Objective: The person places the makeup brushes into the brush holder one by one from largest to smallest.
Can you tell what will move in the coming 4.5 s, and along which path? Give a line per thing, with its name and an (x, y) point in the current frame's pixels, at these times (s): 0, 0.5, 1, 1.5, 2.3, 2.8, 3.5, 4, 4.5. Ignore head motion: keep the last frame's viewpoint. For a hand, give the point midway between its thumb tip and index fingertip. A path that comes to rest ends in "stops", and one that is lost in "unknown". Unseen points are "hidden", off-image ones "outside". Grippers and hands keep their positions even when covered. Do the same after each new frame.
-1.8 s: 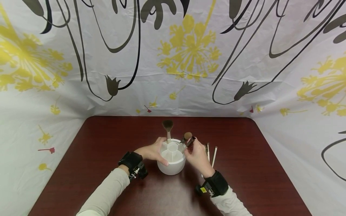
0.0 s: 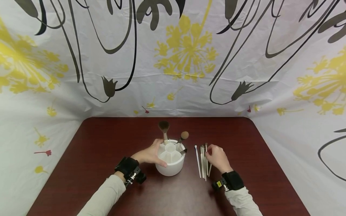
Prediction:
thin cream brush with dark bristles: (207, 160) (207, 160) (206, 159) (207, 159) (209, 158) (208, 157) (203, 155) (200, 151) (197, 148)
right hand: (209, 152) (210, 155) (210, 156) (211, 157) (211, 157) (210, 155) (206, 154) (204, 152) (202, 149)

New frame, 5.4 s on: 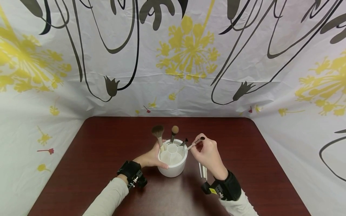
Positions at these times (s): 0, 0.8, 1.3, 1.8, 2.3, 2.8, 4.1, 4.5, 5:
thin cream brush with dark bristles: (194, 144) (191, 145) (190, 147) (188, 148) (187, 148) stops
right hand: (196, 145) (193, 147) (191, 149) (190, 150) (189, 150) (188, 150) (213, 147) (218, 148) (217, 152)

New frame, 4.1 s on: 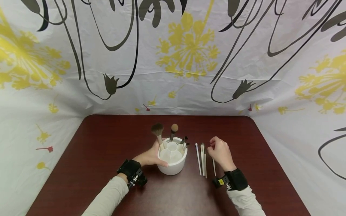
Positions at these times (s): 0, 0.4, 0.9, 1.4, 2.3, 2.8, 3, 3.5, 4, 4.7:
thin cream brush with brown bristles: (204, 159) (204, 159) (204, 159) (204, 159) (204, 159) (204, 158) (204, 158) (204, 158) (205, 156) (203, 151)
right hand: (212, 145) (217, 147) (217, 150) (213, 153) (207, 158) (208, 157) (207, 157) (207, 156) (207, 156) (206, 151)

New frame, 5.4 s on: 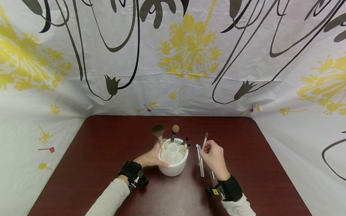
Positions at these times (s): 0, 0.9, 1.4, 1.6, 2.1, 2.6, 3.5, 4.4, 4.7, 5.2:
thin cream brush with brown bristles: (203, 148) (200, 145) (198, 146) (197, 147) (195, 149) (193, 150) (190, 152) (185, 153) stops
right hand: (206, 149) (203, 146) (200, 147) (199, 148) (196, 151) (192, 152) (191, 153) (203, 153) (204, 155) (204, 162)

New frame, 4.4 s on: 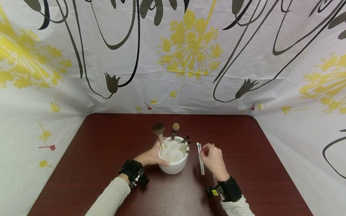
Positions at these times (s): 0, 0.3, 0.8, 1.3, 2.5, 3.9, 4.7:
thin pale blue brush with white bristles: (200, 158) (200, 158) (200, 158) (201, 158) (203, 158) (206, 157) (206, 154)
right hand: (204, 152) (204, 154) (204, 160) (203, 162) (205, 162) (208, 162) (208, 157)

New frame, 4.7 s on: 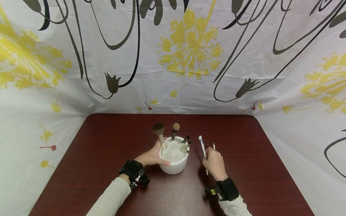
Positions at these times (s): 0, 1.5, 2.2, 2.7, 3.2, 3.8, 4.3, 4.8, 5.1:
thin pale blue brush with white bristles: (204, 153) (202, 146) (203, 144) (202, 144) (202, 143) (200, 144) (197, 145) stops
right hand: (208, 157) (204, 151) (201, 147) (201, 146) (199, 146) (197, 147) (195, 148) stops

